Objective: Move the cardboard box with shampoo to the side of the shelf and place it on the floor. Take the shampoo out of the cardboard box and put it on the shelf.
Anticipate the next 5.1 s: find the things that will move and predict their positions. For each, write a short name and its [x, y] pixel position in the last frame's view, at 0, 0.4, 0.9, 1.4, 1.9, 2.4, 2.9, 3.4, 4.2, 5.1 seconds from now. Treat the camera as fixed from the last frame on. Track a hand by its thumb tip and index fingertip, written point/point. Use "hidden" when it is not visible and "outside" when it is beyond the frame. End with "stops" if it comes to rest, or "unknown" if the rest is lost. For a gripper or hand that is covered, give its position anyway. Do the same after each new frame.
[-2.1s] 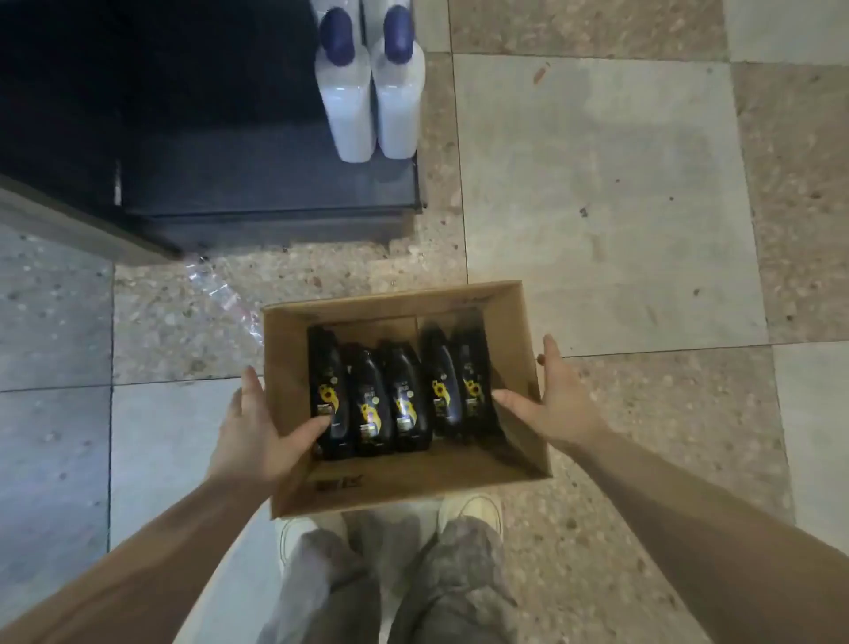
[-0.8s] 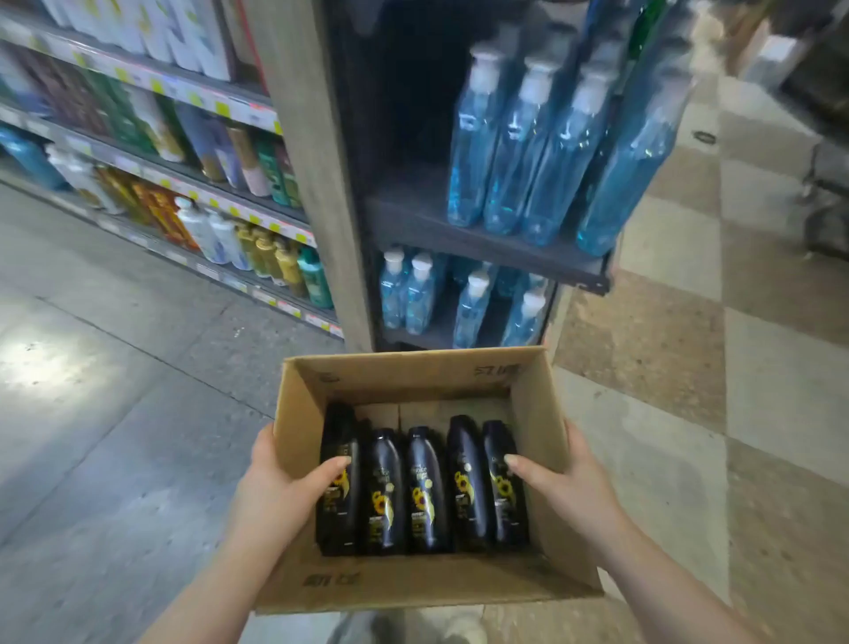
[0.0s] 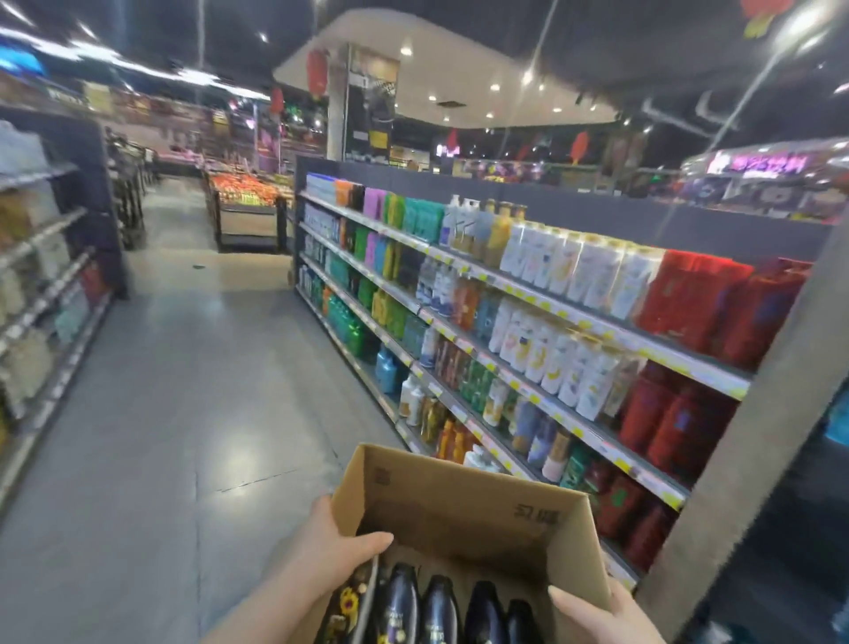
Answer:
open cardboard box: [458, 564] [330, 472] [292, 372] [284, 331] [322, 322] [356, 346] [364, 404] [362, 429] stops
black shampoo bottle: [439, 615] [439, 615] [439, 615] [439, 615] [439, 615] [439, 615] [439, 615] [439, 615] [439, 615] [358, 446]
left hand: [391, 522]/[344, 492] [285, 428]/[255, 419] [254, 348]/[232, 343] [262, 315]/[249, 313] [314, 304]/[308, 305] [350, 333]/[349, 332] [354, 393]/[358, 390] [355, 419]/[358, 414] [349, 417]/[354, 418] [348, 417]/[355, 415]
right hand: [548, 603]/[559, 576] [405, 467]/[426, 470] [341, 356]/[359, 358] [321, 327]/[339, 333] [352, 327]/[369, 337] [375, 359]/[387, 371] [377, 418]/[382, 430] [372, 444]/[374, 452] [353, 443]/[356, 447] [350, 443]/[355, 450]

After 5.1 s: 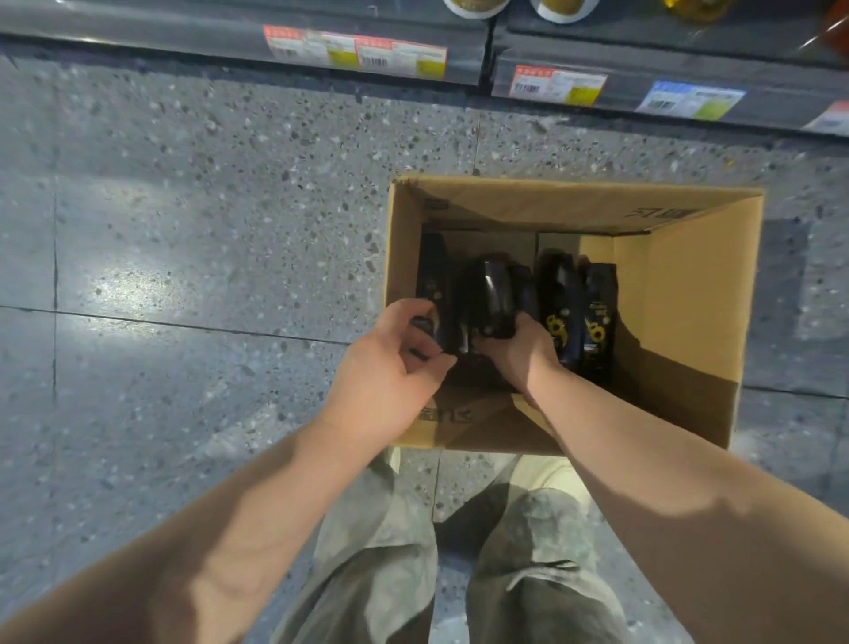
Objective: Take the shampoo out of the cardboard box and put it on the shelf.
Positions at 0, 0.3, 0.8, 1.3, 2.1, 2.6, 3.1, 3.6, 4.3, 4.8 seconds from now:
black shampoo bottle: [491, 308] [540, 308] hidden hidden hidden hidden hidden hidden hidden hidden
left hand: [448, 354]/[437, 305] [475, 392]/[438, 322] unknown
right hand: [471, 332]/[489, 320] [537, 333]/[559, 293] unknown

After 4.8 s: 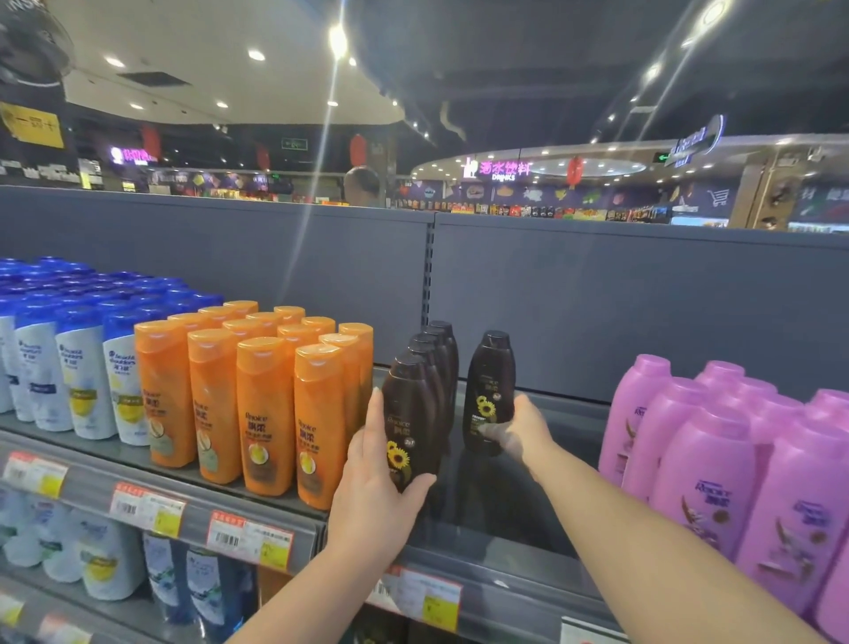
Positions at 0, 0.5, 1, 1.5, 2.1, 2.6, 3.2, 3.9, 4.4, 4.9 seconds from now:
black shampoo bottle: [490, 393] [488, 392] [500, 406] stops
left hand: [434, 463]/[369, 391] [432, 461]/[368, 391] [439, 469]/[369, 389] [561, 623]/[539, 565] unknown
right hand: [479, 429]/[497, 405] [478, 429]/[498, 404] [496, 436]/[525, 392] [616, 624]/[623, 530] unknown

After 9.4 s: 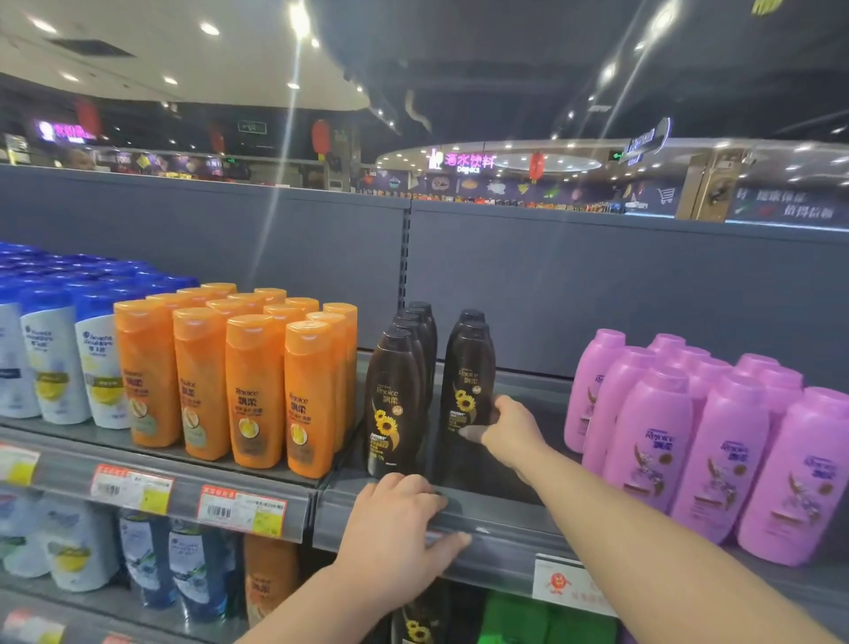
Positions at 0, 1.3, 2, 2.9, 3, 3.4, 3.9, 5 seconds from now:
left hand: [471, 528]/[449, 486] [472, 533]/[454, 489] outside unknown
right hand: [459, 427]/[476, 407] [481, 438]/[502, 406] outside unknown

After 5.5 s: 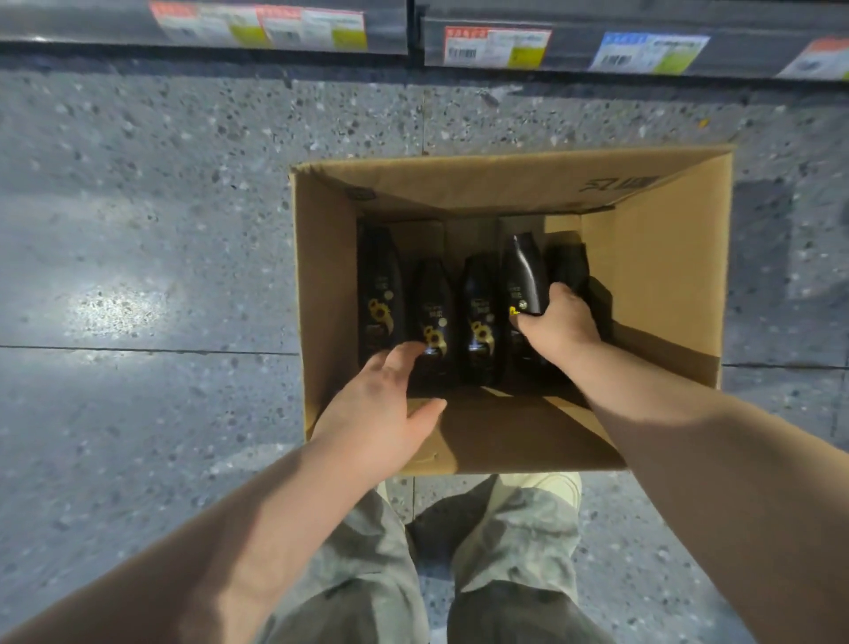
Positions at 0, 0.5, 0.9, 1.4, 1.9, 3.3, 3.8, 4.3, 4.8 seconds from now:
black shampoo bottle: [527, 299] [666, 284] hidden hidden hidden hidden hidden hidden hidden
left hand: [442, 388]/[424, 328] [475, 453]/[417, 319] unknown
right hand: [514, 311]/[539, 299] [626, 315]/[658, 266] unknown

